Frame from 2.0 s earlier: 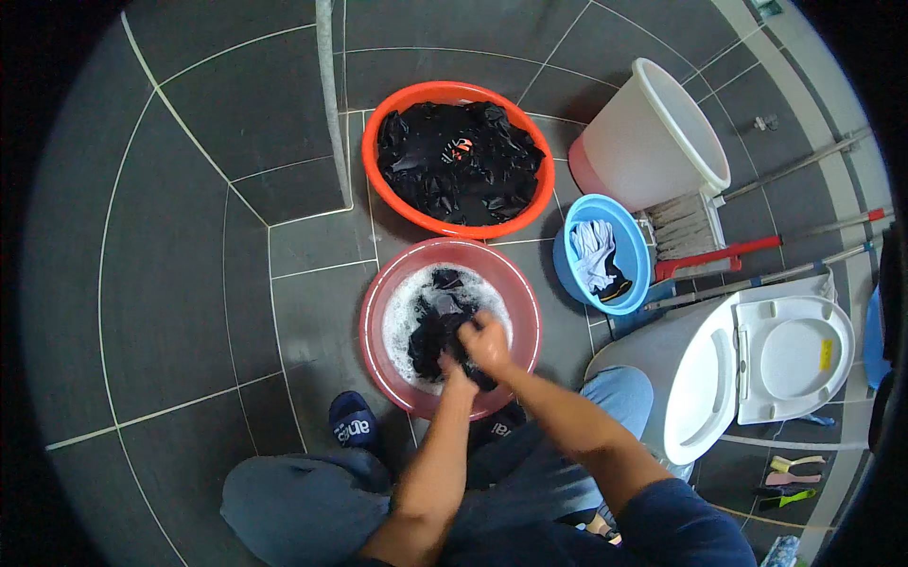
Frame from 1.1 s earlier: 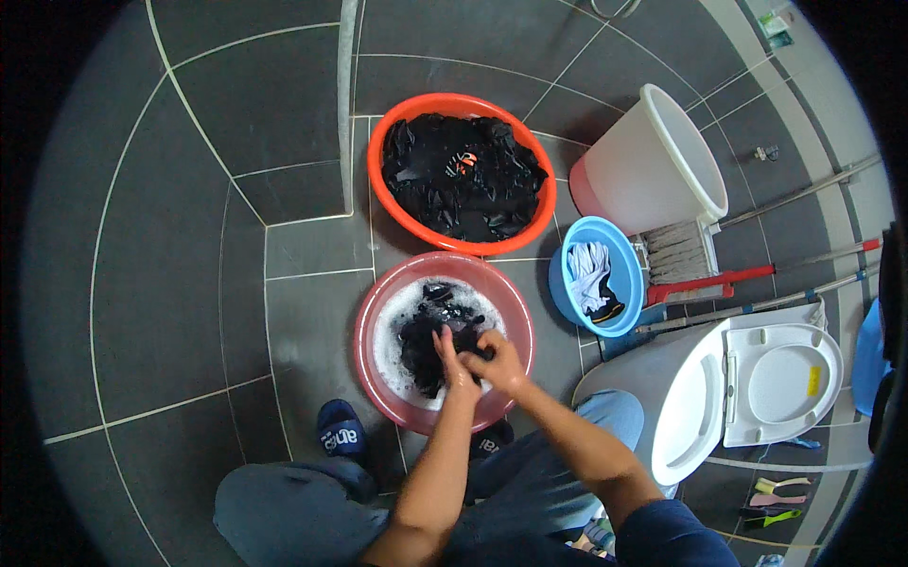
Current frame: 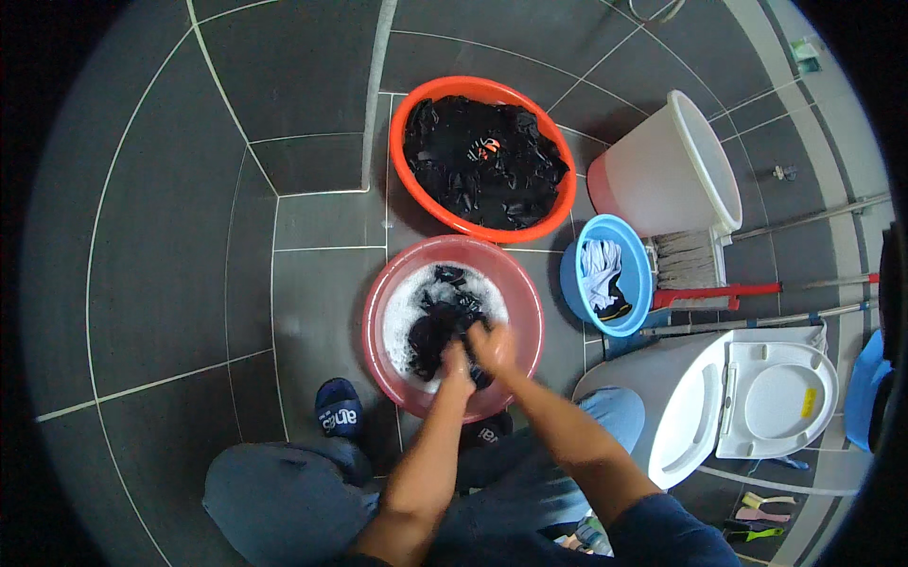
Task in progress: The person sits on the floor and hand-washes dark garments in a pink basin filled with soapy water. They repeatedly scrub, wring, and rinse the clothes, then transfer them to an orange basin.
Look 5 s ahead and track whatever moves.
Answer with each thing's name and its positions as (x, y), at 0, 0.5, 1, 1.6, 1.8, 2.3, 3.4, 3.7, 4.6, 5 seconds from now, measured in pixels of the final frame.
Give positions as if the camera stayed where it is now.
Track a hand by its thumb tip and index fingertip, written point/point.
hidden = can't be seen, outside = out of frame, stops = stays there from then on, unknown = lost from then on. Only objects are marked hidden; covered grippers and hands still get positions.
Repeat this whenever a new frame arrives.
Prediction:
black garment with drawstring: (445, 326) (463, 318) (447, 320) (459, 325) (457, 335) (465, 318) (469, 321) (459, 328) (457, 333) (439, 344)
left hand: (458, 332)/(473, 330) (452, 316)/(441, 311) (458, 349)/(447, 342) (469, 321)/(481, 315) (460, 319)/(470, 310) (466, 299)/(467, 300) (470, 319)/(481, 325) (481, 324)/(484, 329) (435, 333)/(424, 329) (461, 322)/(463, 315)
right hand: (474, 327)/(483, 333) (514, 309)/(528, 308) (472, 353)/(481, 333) (491, 340)/(511, 333) (469, 367)/(485, 354) (504, 304)/(506, 306) (493, 328)/(500, 333) (501, 331)/(492, 338) (463, 343)/(476, 333) (463, 345)/(475, 348)

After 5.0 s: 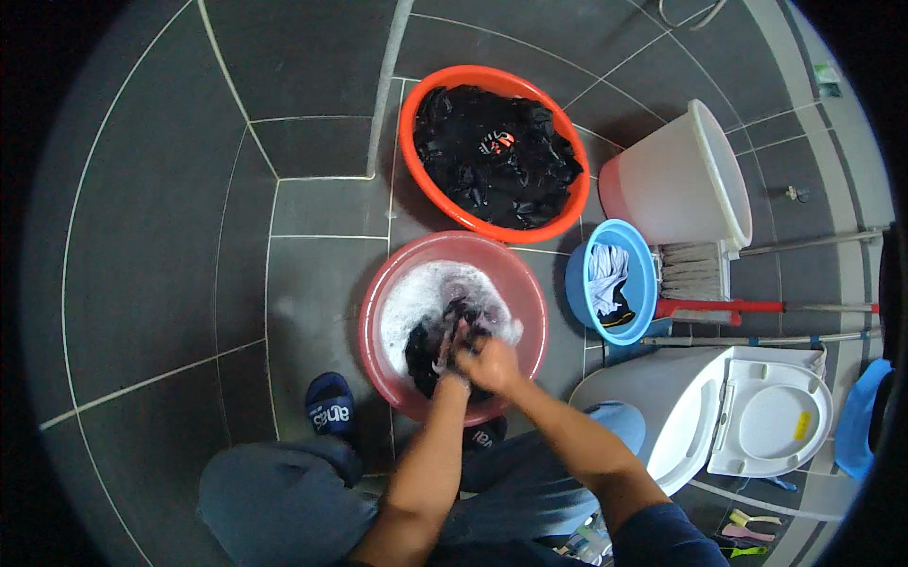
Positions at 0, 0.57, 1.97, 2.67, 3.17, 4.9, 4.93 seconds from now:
black garment with drawstring: (443, 343) (476, 319) (455, 316) (516, 306) (485, 305) (522, 324) (524, 324)
left hand: (467, 322)/(469, 313) (456, 280)/(475, 279) (462, 310)/(474, 296) (517, 342)/(478, 276) (462, 287)/(485, 280) (543, 309)/(545, 294) (547, 309)/(550, 294)
right hand: (468, 347)/(480, 350) (495, 323)/(483, 315) (478, 312)/(484, 324) (540, 303)/(535, 298) (533, 319)/(523, 312) (551, 286)/(532, 290) (552, 282)/(534, 286)

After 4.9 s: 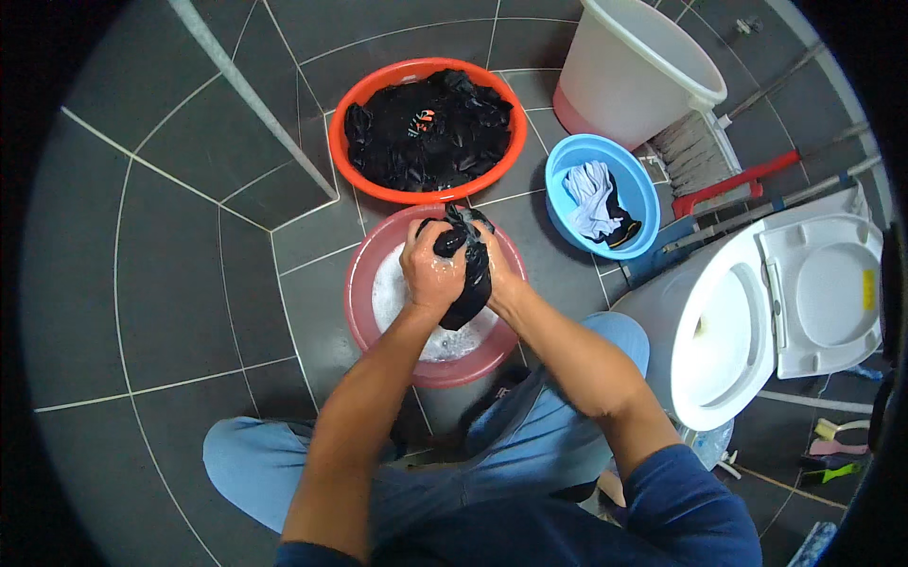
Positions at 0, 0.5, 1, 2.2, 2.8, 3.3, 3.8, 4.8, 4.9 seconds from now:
black garment with drawstring: (467, 269) (455, 259) (549, 201) (597, 197) stops
black garment with orange print: (426, 132) (426, 132) (426, 132) (426, 132) (426, 132) (434, 138) (410, 98) (442, 197) (451, 213)
left hand: (455, 246)/(447, 231) (439, 246)/(431, 229) (545, 167)/(525, 145) (335, 276)/(334, 268) (346, 278)/(346, 272) (338, 299)/(337, 293) (326, 261)/(327, 253) (357, 190)/(377, 186) (384, 228)/(397, 233)
right hand: (469, 220)/(450, 231) (456, 224)/(436, 238) (601, 197)/(564, 186) (530, 245)/(542, 227) (523, 156)/(533, 152) (404, 185)/(429, 183) (411, 29)/(427, 38) (444, 165)/(459, 164) (435, 256)/(445, 247)

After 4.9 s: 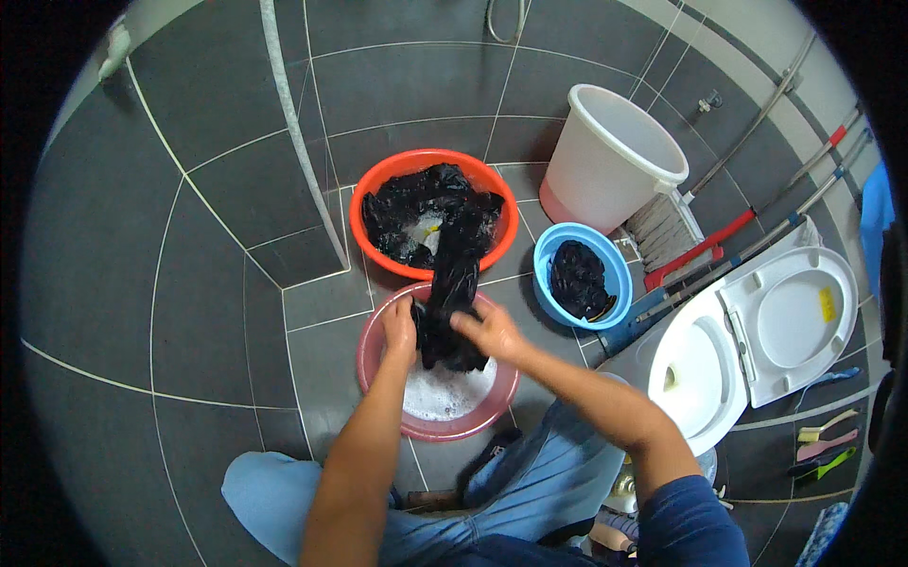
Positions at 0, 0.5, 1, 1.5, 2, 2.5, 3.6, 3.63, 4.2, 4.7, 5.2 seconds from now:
black garment with orange print: (455, 291) (440, 310) (432, 324) (429, 360) (439, 373) (438, 399) (440, 372) (446, 371) (427, 365) (435, 374) (429, 367)
left hand: (399, 299)/(408, 305) (437, 386)/(431, 393) (401, 362)/(399, 367) (426, 376)/(415, 354) (438, 368)/(425, 345) (434, 387)/(421, 386) (438, 345)/(448, 349) (444, 343)/(454, 351) (436, 354)/(445, 355) (441, 357)/(450, 356) (430, 345)/(428, 349)
right hand: (448, 322)/(453, 316) (436, 286)/(465, 289) (436, 316)/(437, 316) (444, 428)/(454, 418) (433, 349)/(445, 326) (426, 354)/(425, 337) (447, 339)/(458, 348) (456, 333)/(466, 343) (449, 352)/(455, 365) (453, 352)/(461, 360) (441, 346)/(455, 355)

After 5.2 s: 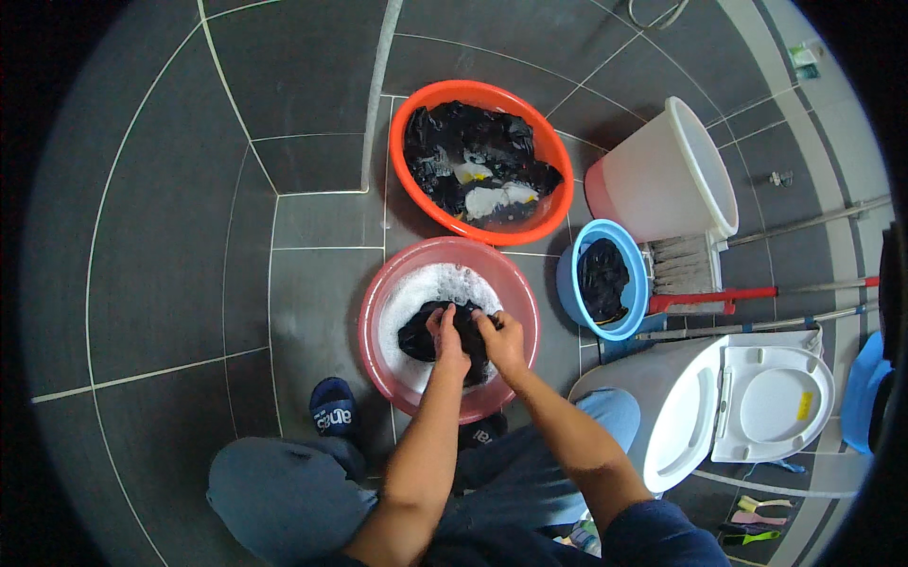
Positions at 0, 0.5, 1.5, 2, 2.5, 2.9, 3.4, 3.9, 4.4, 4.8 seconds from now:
left hand: (450, 306)/(442, 306) (456, 314)/(466, 315) (419, 324)/(419, 327) (437, 301)/(445, 302) (418, 324)/(437, 324) (433, 303)/(440, 294) (449, 311)/(452, 316) (433, 321)/(422, 315) (436, 302)/(416, 289) (448, 322)/(461, 323)
right hand: (472, 317)/(481, 329) (486, 310)/(487, 319) (460, 305)/(467, 290) (448, 357)/(456, 352) (435, 351)/(450, 350) (445, 337)/(447, 343) (475, 310)/(478, 317) (457, 315)/(461, 302) (449, 339)/(449, 344) (468, 316)/(470, 325)

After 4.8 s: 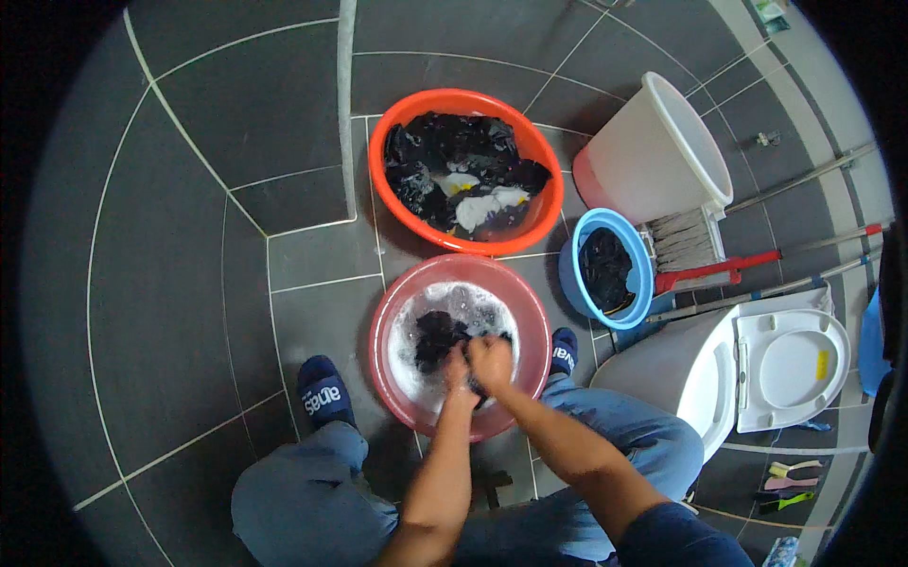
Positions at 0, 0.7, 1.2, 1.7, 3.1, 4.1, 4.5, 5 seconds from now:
black garment with orange print: (451, 346) (450, 335) (464, 336) (454, 335) (482, 359) (440, 346) (458, 342) (463, 352)
left hand: (459, 340)/(472, 339) (458, 335)/(445, 323) (454, 338)/(447, 316) (459, 340)/(470, 339) (434, 334)/(443, 338) (453, 346)/(430, 341) (467, 334)/(477, 335) (485, 354)/(486, 356)
right hand: (478, 332)/(482, 340) (473, 375)/(481, 360) (485, 357)/(501, 356) (473, 345)/(478, 352) (478, 364)/(475, 375) (476, 331)/(480, 325) (480, 330)/(488, 336) (493, 347)/(497, 350)

